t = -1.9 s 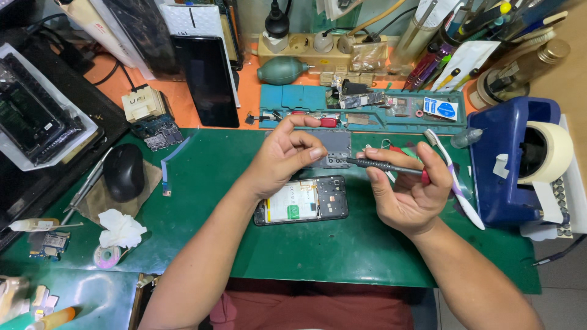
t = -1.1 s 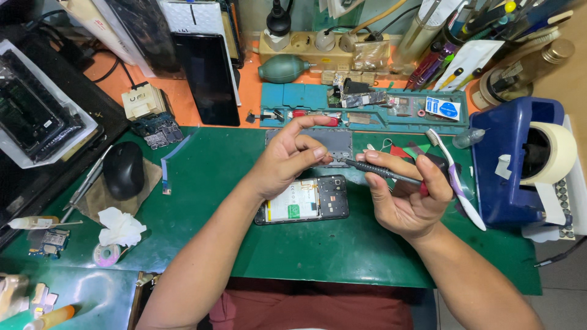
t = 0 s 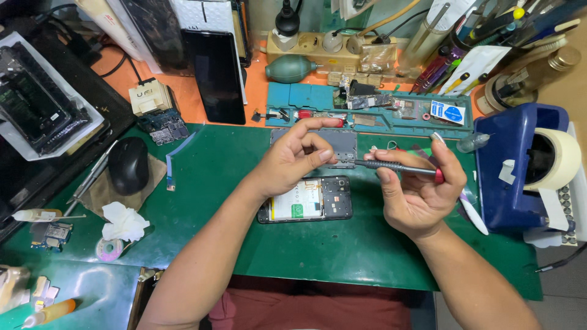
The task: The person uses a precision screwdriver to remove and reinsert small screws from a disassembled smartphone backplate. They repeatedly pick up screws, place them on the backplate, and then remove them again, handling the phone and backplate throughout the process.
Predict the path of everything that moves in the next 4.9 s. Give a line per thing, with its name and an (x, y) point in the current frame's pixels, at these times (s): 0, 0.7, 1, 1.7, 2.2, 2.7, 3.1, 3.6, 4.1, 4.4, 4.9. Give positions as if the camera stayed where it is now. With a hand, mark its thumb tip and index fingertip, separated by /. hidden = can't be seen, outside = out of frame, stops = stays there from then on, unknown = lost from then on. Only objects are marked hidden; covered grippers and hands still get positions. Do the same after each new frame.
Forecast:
black precision screwdriver with red cap: (396, 168) (386, 169) (384, 164) (380, 169) (378, 166) (265, 167) (261, 173) (254, 176) stops
left hand: (329, 154)/(334, 120) (326, 153)/(340, 122) (328, 155)/(339, 123) (315, 135)/(321, 111) (282, 114)/(289, 103) (251, 99)/(261, 92) (244, 96)/(255, 89) (243, 95)/(255, 89) (247, 95)/(258, 90) (248, 97)/(260, 89) (254, 98)/(263, 94)
right hand: (383, 172)/(440, 143) (374, 173)/(425, 146) (371, 171)/(423, 140) (366, 169)/(407, 145) (367, 164)/(403, 144) (261, 176)/(251, 139) (260, 181)/(243, 153) (265, 187)/(235, 155) (258, 185)/(235, 160) (253, 185)/(245, 158) (250, 187)/(238, 167)

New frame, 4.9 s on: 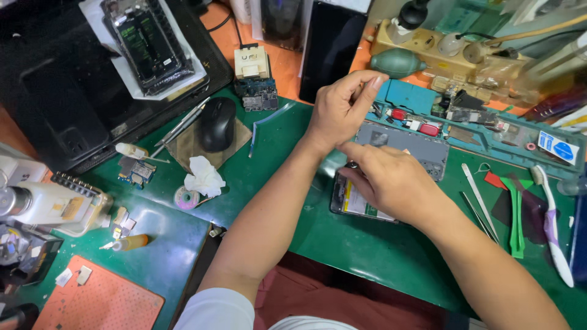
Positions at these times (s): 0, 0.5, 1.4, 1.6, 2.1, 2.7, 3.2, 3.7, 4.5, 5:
black precision screwdriver with red cap: (352, 164) (505, 135) (501, 122) (516, 106) (513, 107) (486, 114) (469, 121) (376, 162) (365, 162) (364, 162)
left hand: (376, 82)/(386, 80) (398, 141)/(401, 140) (391, 140)/(391, 141) (404, 122)/(395, 117) (395, 115)/(393, 85) (395, 114)/(392, 85) (397, 118)/(398, 85) (356, 69)/(356, 59) (348, 67)/(353, 57) (350, 66)/(357, 56)
right hand: (343, 171)/(342, 148) (494, 150)/(494, 106) (488, 138)/(488, 88) (495, 116)/(527, 63) (482, 114)/(538, 68) (466, 120)/(516, 83) (445, 125)/(505, 90) (365, 168)/(366, 138) (356, 169)/(355, 139) (357, 169)/(355, 139)

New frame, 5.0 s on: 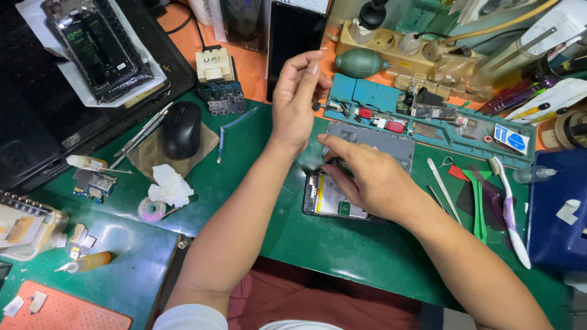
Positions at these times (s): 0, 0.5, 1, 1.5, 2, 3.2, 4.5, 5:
black precision screwdriver with red cap: (334, 162) (334, 162) (331, 164) (328, 165) (331, 156) hidden (467, 109) (453, 112)
left hand: (315, 66)/(321, 57) (315, 66)/(323, 58) (317, 67)/(323, 58) (336, 75)/(338, 66) (361, 132)/(368, 127) (353, 141)/(356, 135) (364, 114)/(358, 129) (358, 103)/(362, 111)
right hand: (327, 169)/(323, 140) (329, 168)/(326, 140) (326, 172)/(320, 145) (321, 173)/(317, 137) (328, 174)/(312, 149) (333, 158)/(329, 136) (443, 112)/(489, 61) (432, 116)/(491, 81)

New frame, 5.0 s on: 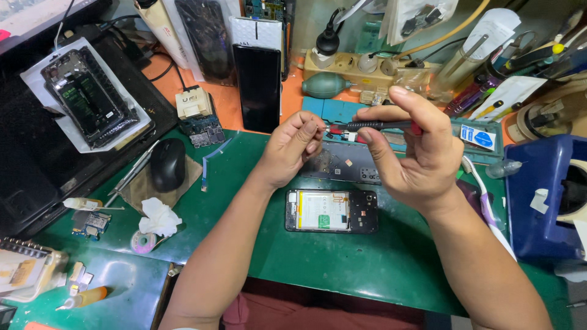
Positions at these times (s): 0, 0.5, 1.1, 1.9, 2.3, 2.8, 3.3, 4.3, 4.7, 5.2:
black precision screwdriver with red cap: (378, 125) (363, 129) (318, 182) (297, 204) (296, 206) (367, 135) (371, 130) (370, 134) stops
left hand: (315, 123)/(321, 131) (316, 126)/(321, 132) (291, 107)/(309, 113) (291, 107)/(308, 115) (292, 107)/(308, 115) (312, 125)/(322, 126) (327, 136)/(326, 131) (321, 132)/(324, 112) (318, 130)/(322, 108) (319, 132)/(321, 108)
right hand: (364, 130)/(399, 96) (354, 134)/(380, 104) (316, 191)/(308, 164) (297, 211)/(281, 193) (294, 213)/(280, 196) (356, 138)/(377, 106) (359, 136)/(382, 100) (362, 138)/(387, 107) (358, 141)/(385, 111) (357, 140)/(384, 113)

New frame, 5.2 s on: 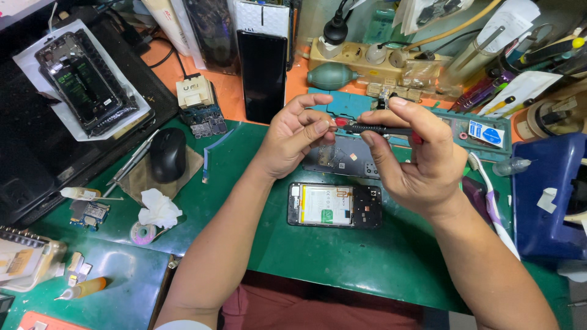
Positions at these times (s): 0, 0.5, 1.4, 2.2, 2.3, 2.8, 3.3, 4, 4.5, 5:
black precision screwdriver with red cap: (380, 129) (315, 187) (299, 201) (295, 201) (296, 202) (297, 208) (420, 141) (420, 153) (428, 162) (432, 154)
left hand: (325, 125)/(328, 100) (288, 98)/(303, 89) (289, 97)/(305, 91) (299, 100)/(312, 96) (299, 100)/(312, 97) (327, 135)/(331, 130) (338, 162)/(338, 158) (340, 147)/(335, 155) (350, 138)/(358, 148) (358, 153)/(358, 151)
right hand: (367, 134)/(398, 106) (317, 195)/(304, 172) (299, 208)/(285, 190) (288, 206)/(286, 187) (299, 204)/(278, 191) (295, 215)/(272, 208) (405, 140)/(443, 110) (403, 155)/(442, 122) (413, 164)/(471, 140) (419, 153)/(468, 128)

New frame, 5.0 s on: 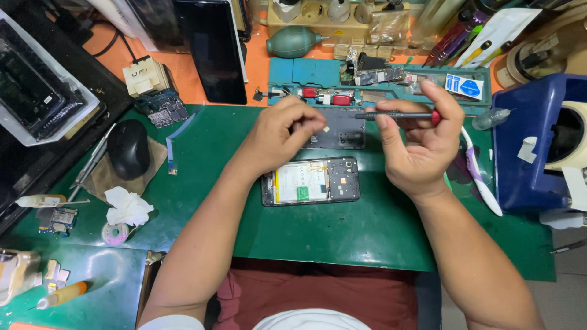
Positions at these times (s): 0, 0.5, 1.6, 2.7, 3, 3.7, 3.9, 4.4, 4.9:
black precision screwdriver with red cap: (396, 116) (361, 130) (375, 125) (369, 130) (364, 134) (341, 167) (341, 168) (332, 175) (336, 170)
left hand: (322, 124)/(323, 122) (319, 136)/(321, 132) (327, 146)/(326, 143) (327, 144)/(326, 140) (327, 150)/(327, 145) (318, 137)/(321, 134) (317, 135)/(319, 133) (317, 132)/(318, 130) (315, 164)/(319, 119)
right hand: (383, 116)/(431, 82) (349, 138)/(355, 103) (364, 130)/(391, 91) (354, 140)/(384, 98) (351, 139)/(373, 98) (343, 173)/(329, 143) (342, 175)/(328, 147) (329, 184)/(318, 152) (330, 182)/(323, 148)

